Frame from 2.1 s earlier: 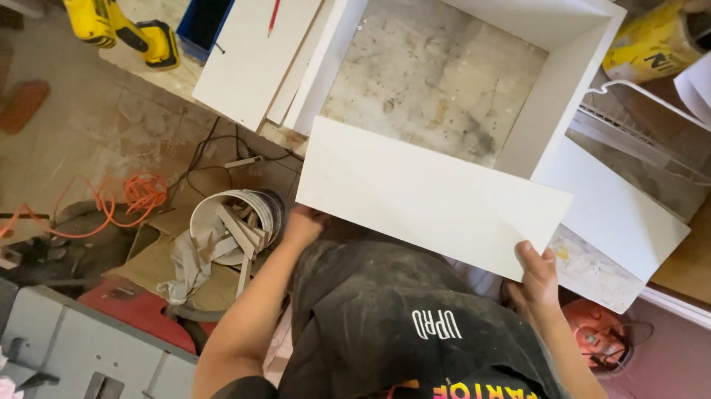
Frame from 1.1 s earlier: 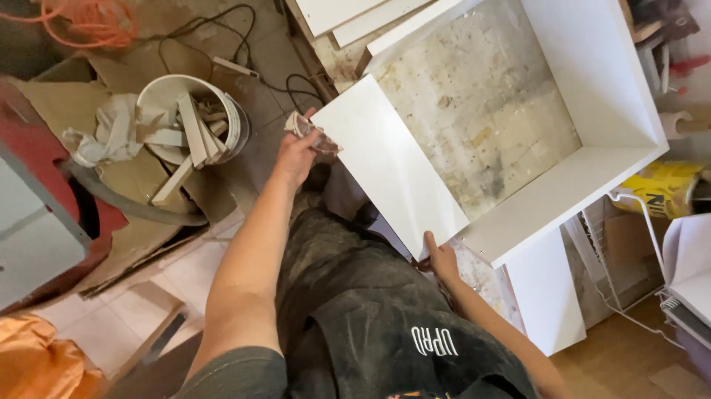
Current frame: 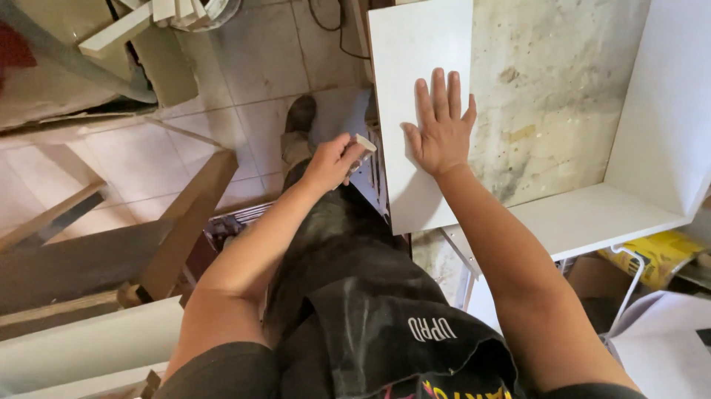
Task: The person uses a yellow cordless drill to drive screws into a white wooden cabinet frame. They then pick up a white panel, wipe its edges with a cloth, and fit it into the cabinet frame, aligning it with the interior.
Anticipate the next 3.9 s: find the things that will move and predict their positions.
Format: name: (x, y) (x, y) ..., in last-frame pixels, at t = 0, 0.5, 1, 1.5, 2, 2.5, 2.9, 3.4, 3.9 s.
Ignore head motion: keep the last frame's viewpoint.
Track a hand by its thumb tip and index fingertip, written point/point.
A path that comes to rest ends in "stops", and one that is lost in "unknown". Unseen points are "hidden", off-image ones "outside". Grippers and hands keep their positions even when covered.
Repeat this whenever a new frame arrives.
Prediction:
folded piece of sandpaper: (360, 152) (373, 57) (371, 85) (369, 108) (383, 197) (386, 214) outside (376, 14) (364, 192)
left hand: (362, 146)/(355, 157) (388, 47)/(369, 74) (404, 180)/(386, 194) (379, 112)/(355, 129) (403, 202)/(384, 206) (402, 217)/(383, 225) outside/(359, 10) (383, 13)/(366, 42) (373, 186)/(363, 192)

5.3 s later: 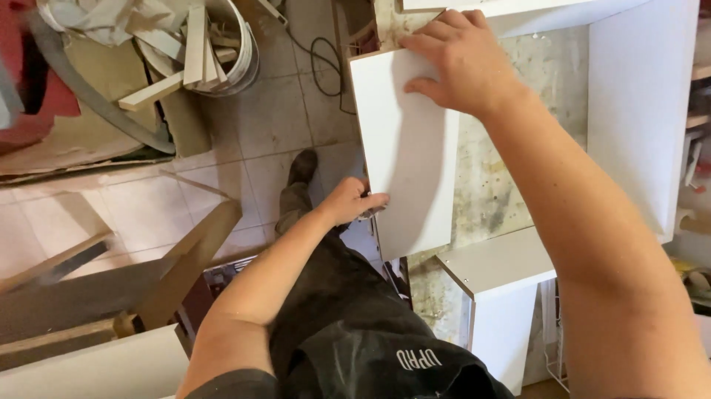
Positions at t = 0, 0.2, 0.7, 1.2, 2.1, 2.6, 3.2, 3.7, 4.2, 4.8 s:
folded piece of sandpaper: (371, 207) (374, 207) (375, 196) (388, 241) (390, 243) (374, 148) (365, 112) (360, 88) (375, 149) (380, 238)
left hand: (386, 197)/(383, 206) (389, 197)/(387, 205) (379, 197)/(363, 199) (400, 245)/(386, 247) (403, 246)/(381, 253) (387, 147)/(365, 161) (374, 108)/(360, 126) (370, 83)/(361, 104) (389, 149)/(379, 163) (393, 243)/(365, 245)
right hand: (410, 88)/(404, 43) (399, 107)/(389, 80) (387, 160)/(392, 124) (389, 156)/(395, 120) (392, 159)/(398, 123) (394, 161)/(394, 124) (395, 162)/(392, 127) (395, 162)/(392, 127) (395, 155)/(393, 122) (395, 160)/(395, 129)

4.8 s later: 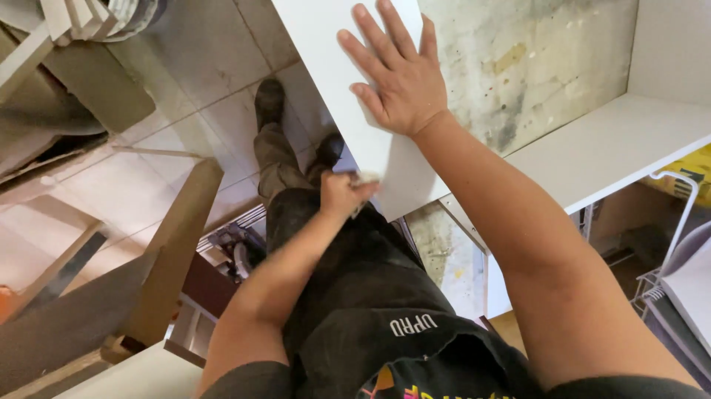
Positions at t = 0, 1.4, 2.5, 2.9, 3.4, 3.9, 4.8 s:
white rectangular panel: (372, 83) (340, 69) (336, 64) (334, 58) (336, 66) (547, 42) (441, 52)
folded piece of sandpaper: (363, 182) outside outside outside (259, 116) (343, 115) (300, 80)
left hand: (380, 185)/(348, 193) outside outside outside (256, 103)/(260, 103) (320, 118)/(346, 113) (292, 72)/(298, 71)
right hand: (351, 85)/(340, 34) (315, 47)/outside (311, 42)/outside (309, 37)/outside (314, 43)/outside outside (548, 59)/(519, 73)

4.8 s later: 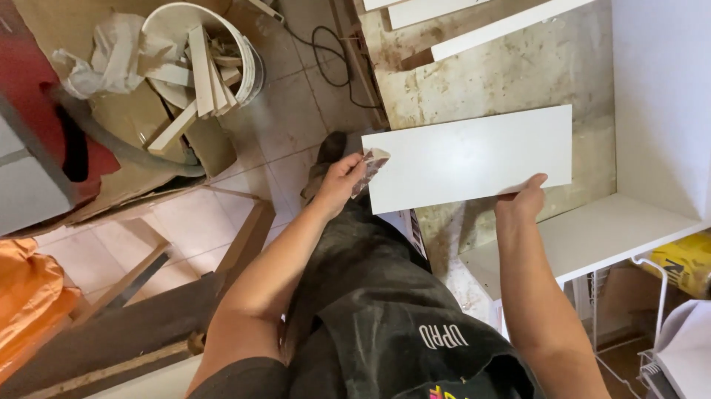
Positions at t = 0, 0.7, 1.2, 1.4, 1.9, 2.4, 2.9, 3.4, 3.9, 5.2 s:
white rectangular panel: (469, 158) (466, 156) (466, 157) (465, 158) (465, 159) (463, 161) (463, 160) (459, 171) (450, 166) (456, 166)
folded piece of sandpaper: (371, 167) (374, 194) (374, 194) (370, 143) (370, 139) (374, 179) (341, 204) (374, 205) (359, 191) (368, 184)
left hand: (367, 162)/(371, 161) (373, 196)/(365, 205) (373, 195)/(364, 203) (367, 143)/(361, 154) (368, 142)/(359, 156) (372, 182)/(364, 191) (335, 199)/(335, 188) (367, 192)/(362, 190) (355, 198)/(347, 192) (370, 189)/(357, 194)
right hand: (546, 170)/(527, 174) (404, 150)/(424, 117) (401, 153)/(420, 119) (403, 154)/(421, 122) (403, 155)/(420, 122) (401, 157)/(421, 124) (402, 190)/(383, 169) (391, 157)/(398, 138) (388, 149)/(399, 121) (391, 159)/(404, 126)

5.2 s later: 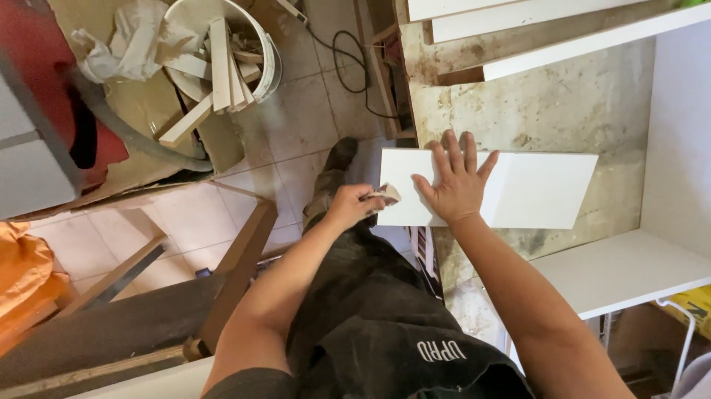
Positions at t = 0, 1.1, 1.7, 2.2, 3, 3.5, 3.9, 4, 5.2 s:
white rectangular panel: (483, 188) (494, 194) (482, 189) (483, 192) (498, 184) (482, 169) (493, 181) (497, 222) (477, 231)
folded piece of sandpaper: (384, 196) (534, 168) (565, 151) (543, 204) outside outside stops
left hand: (388, 202)/(373, 206) (527, 186)/(561, 173) (576, 173)/(587, 168) (563, 207)/(574, 206) outside (387, 129)/(374, 139) (394, 118)/(383, 105) (405, 97)/(400, 83) (449, 161)/(465, 163)
right hand: (415, 175)/(431, 141) (449, 180)/(466, 152) (450, 186)/(460, 156) (456, 192)/(467, 158) (482, 160)/(510, 130) (553, 159)/(581, 168) (580, 188)/(594, 215) (598, 268)/(589, 267) (468, 324)/(490, 322)

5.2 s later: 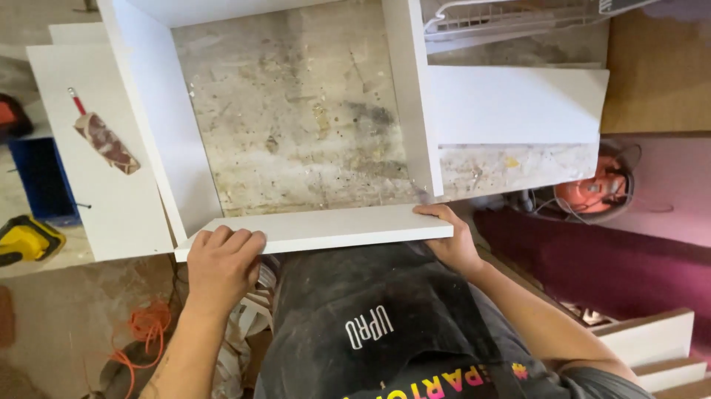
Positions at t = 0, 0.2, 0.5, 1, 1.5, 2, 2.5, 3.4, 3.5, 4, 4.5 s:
white rectangular panel: (322, 228) (319, 223) (315, 210) (312, 193) (313, 200) (322, 205) (327, 203) (319, 214) (318, 210) (313, 215) (275, 237)
white cabinet frame: (283, 94) (283, 94) (283, 94) (286, 103) (284, 107) (290, 105) (290, 107) (275, 113) (274, 108) (266, 111) (248, 117)
left hand: (258, 254)/(258, 245) (259, 237)/(261, 237) (257, 228)/(257, 227) (267, 222)/(248, 228) (270, 223)/(252, 227) (273, 213)/(270, 214) (213, 246)/(168, 234) (213, 237)/(195, 226) (213, 236)/(194, 224) (206, 234)/(194, 220) (203, 235)/(190, 225)
right hand: (420, 232)/(423, 211) (413, 227)/(431, 202) (434, 214)/(443, 207) (405, 194)/(419, 192) (407, 190)/(417, 200) (355, 224)/(353, 206) (314, 215)/(307, 199) (271, 222)/(265, 206) (272, 221)/(266, 207) (271, 225)/(266, 211) (221, 241)/(202, 232)

